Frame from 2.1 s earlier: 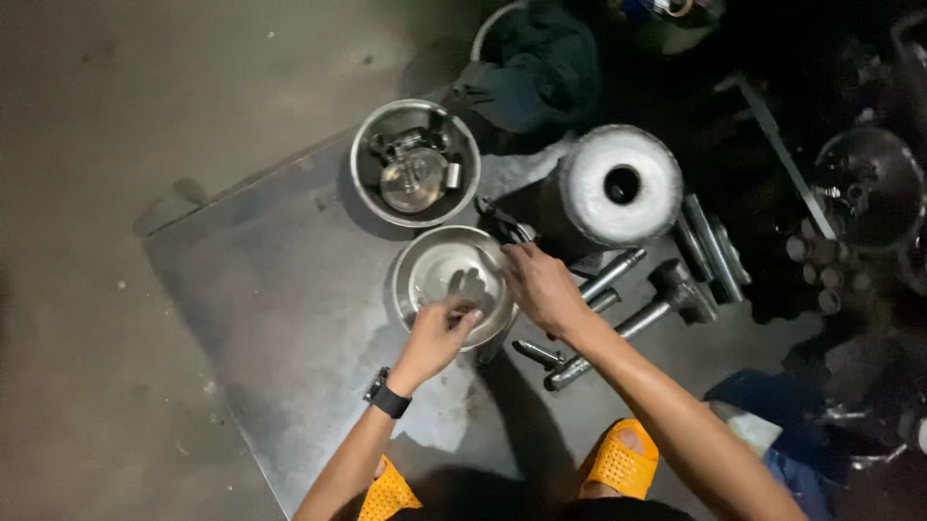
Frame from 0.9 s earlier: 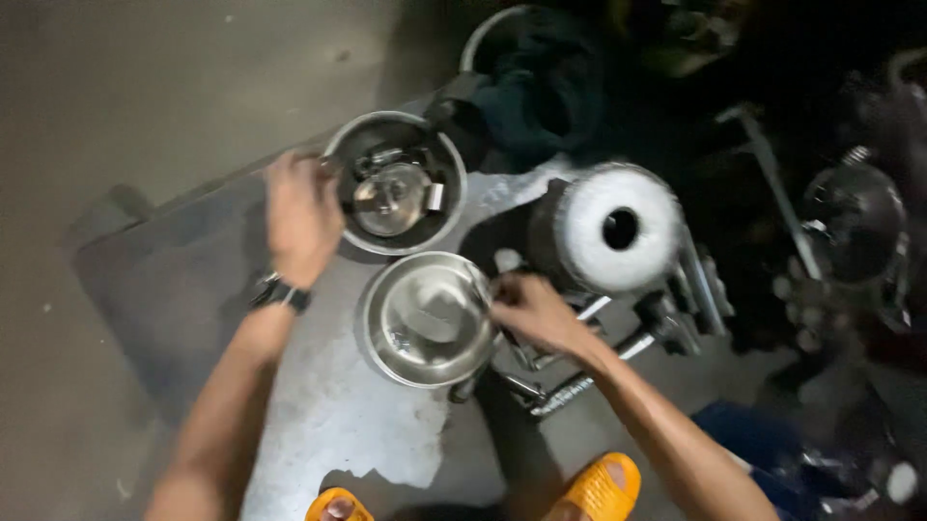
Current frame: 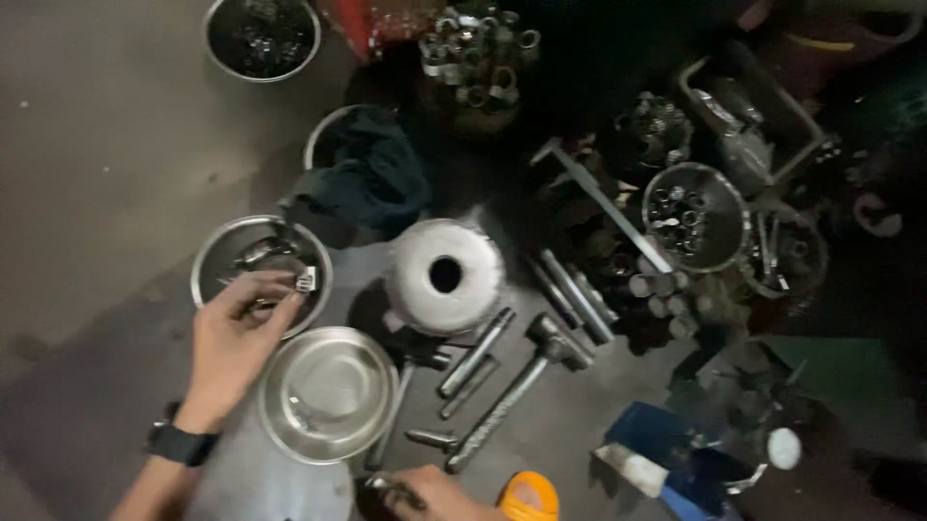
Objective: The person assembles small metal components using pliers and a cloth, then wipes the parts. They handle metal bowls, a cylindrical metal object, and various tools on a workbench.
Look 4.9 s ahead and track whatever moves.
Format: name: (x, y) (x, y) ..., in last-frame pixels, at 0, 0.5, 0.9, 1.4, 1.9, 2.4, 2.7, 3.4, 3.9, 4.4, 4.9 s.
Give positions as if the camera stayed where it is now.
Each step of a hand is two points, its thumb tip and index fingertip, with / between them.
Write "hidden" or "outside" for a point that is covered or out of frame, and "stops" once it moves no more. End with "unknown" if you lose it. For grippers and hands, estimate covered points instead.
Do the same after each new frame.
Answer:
metal pliers: (391, 489) (270, 252) (296, 272) (293, 284) (298, 282) (299, 281) (303, 281) (309, 277) (305, 271) stops
small metal bearing cage: (306, 279) (236, 280) (247, 270) (262, 279) (260, 279) (261, 276) (260, 277) (273, 268) (268, 265) stops
left hand: (299, 302)/(296, 291) (236, 299)/(220, 273) (254, 289)/(232, 256) (237, 277)/(262, 262) (242, 278)/(260, 258) (246, 279)/(265, 262) (240, 286)/(264, 264) (260, 274)/(277, 258) (259, 270)/(276, 247) stops
right hand: (396, 509)/(393, 501) (276, 266)/(280, 244) (315, 287)/(317, 277) (307, 297)/(304, 285) (302, 300)/(303, 286) (308, 299)/(317, 287) (310, 297)/(312, 287) (317, 293)/(329, 282) (314, 290)/(319, 275) (314, 284)/(325, 271) (304, 289)/(318, 277)

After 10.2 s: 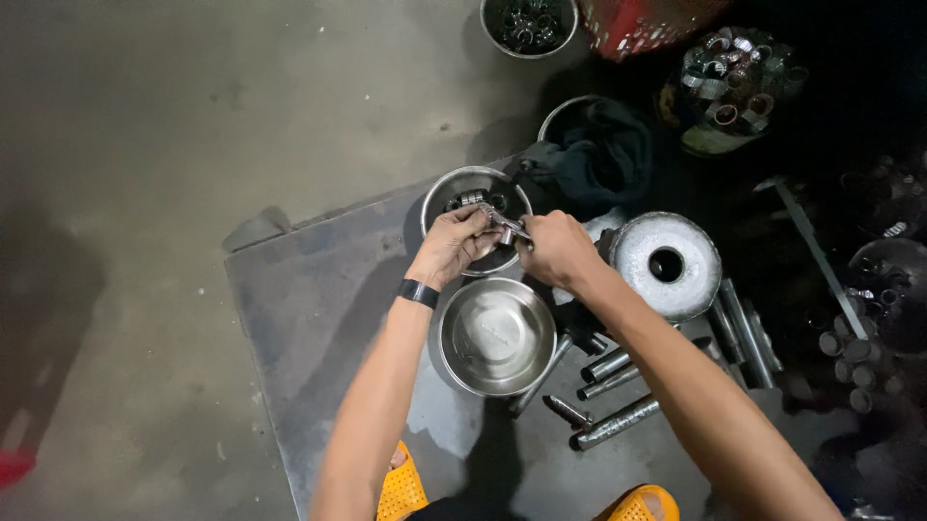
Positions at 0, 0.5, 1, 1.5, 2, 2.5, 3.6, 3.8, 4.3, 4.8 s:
small metal bearing cage: (490, 214) (490, 216) (488, 211) (485, 211) (481, 206) (484, 206) (482, 210) (486, 212) (482, 211) (438, 210)
left hand: (482, 211)/(491, 208) (482, 212)/(492, 208) (480, 211)/(489, 207) (479, 209)/(486, 206) (476, 202)/(485, 202) (474, 204)/(483, 204) (476, 210)/(486, 205) (478, 209)/(490, 201) (471, 206)/(482, 200) (433, 201)/(428, 198)

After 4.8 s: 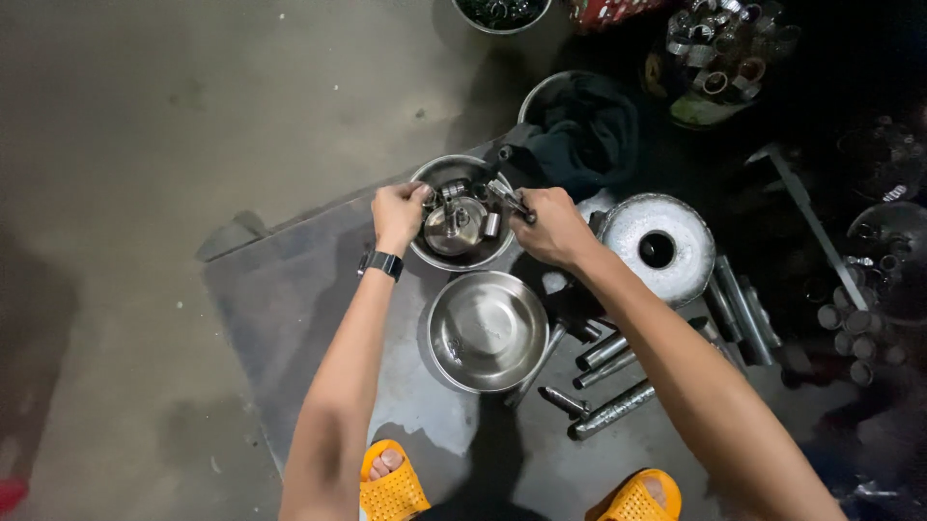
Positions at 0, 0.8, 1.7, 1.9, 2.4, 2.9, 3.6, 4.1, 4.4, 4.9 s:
metal pliers: (513, 201) (507, 207) (506, 209) (505, 209) (505, 211) (508, 210) (532, 192) (531, 192) (530, 191) (530, 201)
small metal bearing cage: (430, 195) (471, 188) (478, 188) (478, 195) (476, 192) (479, 193) (431, 198) (444, 191) (445, 181) (437, 188)
left hand: (425, 186)/(420, 183) (460, 183)/(476, 175) (469, 192)/(482, 183) (471, 192)/(482, 189) (467, 192)/(478, 189) (471, 193)/(484, 187) (421, 186)/(420, 179) (439, 182)/(438, 178) (434, 175)/(441, 173) (423, 192)/(432, 183)
right hand: (513, 217)/(521, 210) (505, 225)/(515, 218) (508, 226)/(510, 215) (511, 231)/(514, 222) (504, 229)/(512, 223) (510, 229)/(516, 225) (527, 204)/(532, 203) (524, 202)/(523, 199) (522, 206)/(525, 202) (526, 213)/(530, 210)

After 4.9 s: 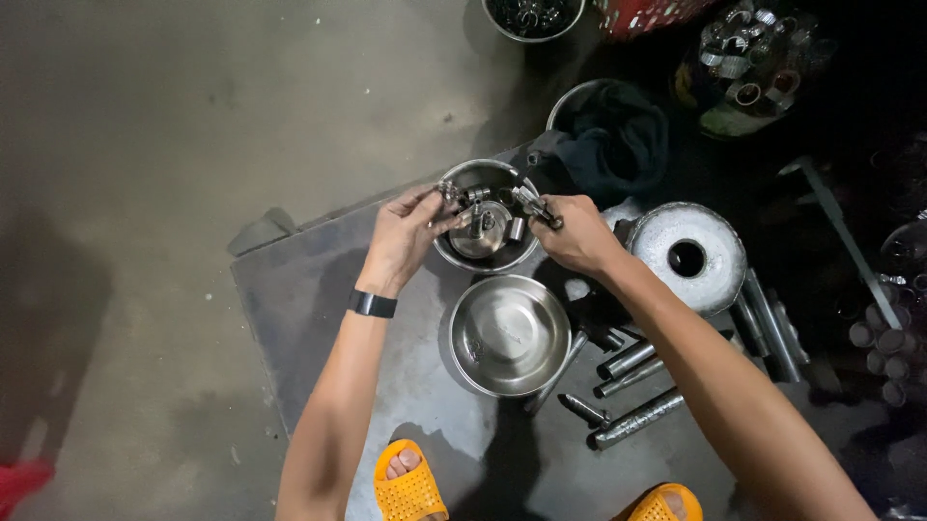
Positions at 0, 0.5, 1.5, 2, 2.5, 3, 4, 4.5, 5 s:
metal pliers: (539, 208) (533, 210) (528, 220) (575, 347) (576, 385) (611, 397) stops
small metal bearing cage: (448, 192) (456, 200) (452, 200) (488, 264) (513, 308) (517, 276) hidden hidden hidden
left hand: (434, 196)/(443, 187) (445, 208)/(445, 185) (450, 216)/(429, 173) (479, 270)/(486, 259) (505, 319)/(513, 308) (511, 291)/(518, 287) unknown
right hand: (534, 220)/(538, 217) (529, 224)/(537, 221) (526, 237)/(531, 229) (574, 373)/(591, 358) (565, 364)/(582, 358) (567, 278)/(567, 264) unknown

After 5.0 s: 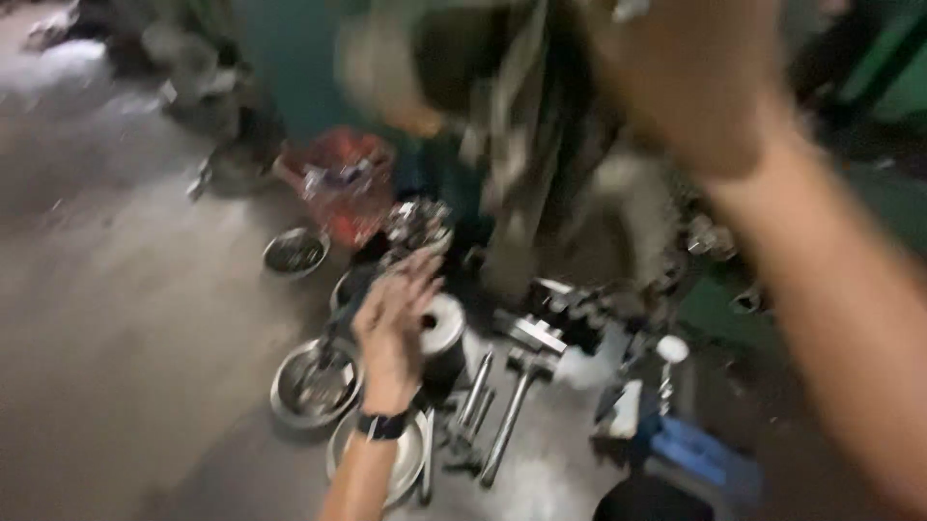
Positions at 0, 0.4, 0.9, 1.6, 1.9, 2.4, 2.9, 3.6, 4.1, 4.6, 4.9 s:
small metal bearing cage: hidden hidden hidden (347, 295) (377, 315) (480, 367) (484, 370) (529, 306) (510, 329) (504, 328) (481, 350)
grey-olive cloth rag: (676, 147) (431, 332) (417, 349) (478, 422) (490, 397) (521, 394) (521, 404) (531, 393) (503, 377) (504, 379) (498, 386)
left hand: (391, 281)/(402, 275) (345, 302)/(354, 286) (407, 348)/(404, 311) (353, 307)/(367, 292) (381, 325)/(380, 319) (486, 380)/(491, 372) (472, 380)/(480, 369) (504, 399)/(510, 394) (465, 364)/(441, 343) (462, 361)/(455, 339) (479, 363)/(479, 351)

